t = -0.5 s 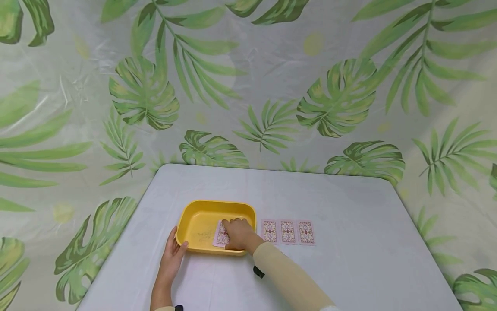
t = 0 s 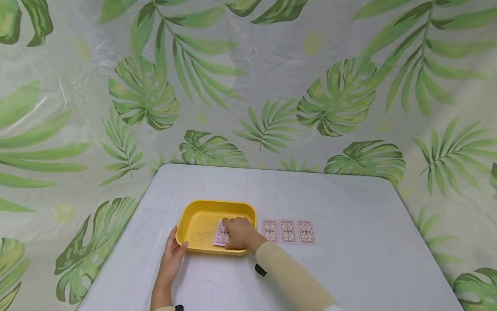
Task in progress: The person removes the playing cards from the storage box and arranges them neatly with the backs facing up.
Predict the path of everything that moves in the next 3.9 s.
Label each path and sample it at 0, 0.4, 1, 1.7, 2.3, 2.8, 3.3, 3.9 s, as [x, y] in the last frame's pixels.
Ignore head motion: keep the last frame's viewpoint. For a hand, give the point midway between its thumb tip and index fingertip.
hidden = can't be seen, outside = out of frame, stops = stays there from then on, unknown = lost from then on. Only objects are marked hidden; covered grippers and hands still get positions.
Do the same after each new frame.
red-backed playing card: [224, 233] [228, 231] [233, 226] [249, 219] [267, 218] [280, 220] [293, 222] [309, 226]
right hand: [227, 233] [232, 232] [238, 226] [252, 219] [270, 217] [283, 219] [295, 221] [311, 224]

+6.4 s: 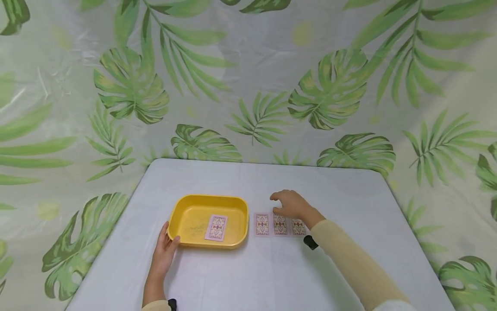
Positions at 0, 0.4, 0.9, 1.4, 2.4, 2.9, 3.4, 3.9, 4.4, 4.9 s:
red-backed playing card: [217, 227] [217, 227] [217, 227] [217, 227] [216, 227] [217, 226] [218, 225] [228, 215] [248, 209] [270, 210]
right hand: [275, 204] [256, 204] [234, 213] [222, 221] [219, 224] [220, 223] [221, 221] [231, 212] [250, 207] [272, 208]

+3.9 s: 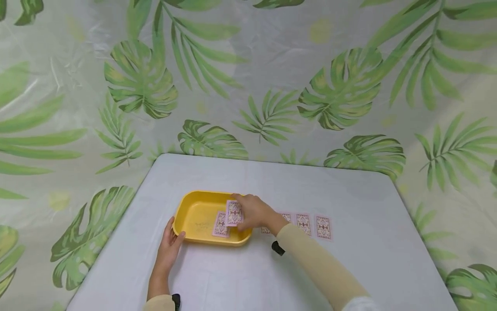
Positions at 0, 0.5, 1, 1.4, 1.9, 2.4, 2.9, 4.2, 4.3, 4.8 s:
red-backed playing card: [235, 213] [254, 207] [276, 209] [294, 213] [309, 219] [320, 223] [336, 227] [345, 231] stops
right hand: [237, 210] [256, 206] [279, 207] [295, 213] [311, 218] [323, 222] [338, 226] [347, 232] [345, 231] [331, 218]

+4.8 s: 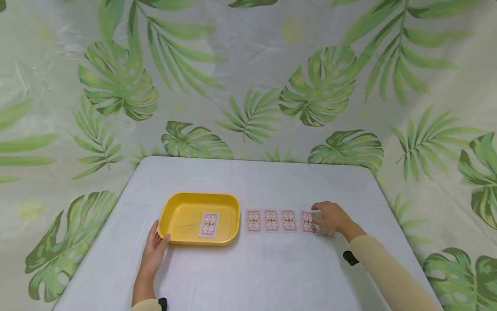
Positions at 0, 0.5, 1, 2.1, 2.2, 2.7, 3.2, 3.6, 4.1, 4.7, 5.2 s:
red-backed playing card: [209, 225] [209, 225] [209, 225] [209, 225] [209, 225] [209, 225] [208, 224] [207, 225] [208, 224] [214, 218] [229, 214]
right hand: [314, 213] [295, 207] [276, 203] [230, 208] [227, 211] [216, 225] [213, 222] [212, 222] [212, 224] [220, 219] [234, 214]

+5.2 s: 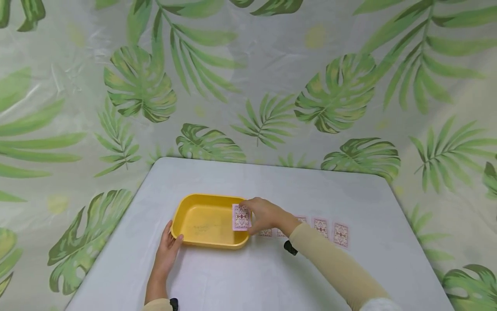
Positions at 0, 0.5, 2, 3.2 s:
red-backed playing card: [241, 217] [262, 215] [331, 227] [363, 241]
right hand: [247, 217] [266, 214] [334, 227] [367, 243]

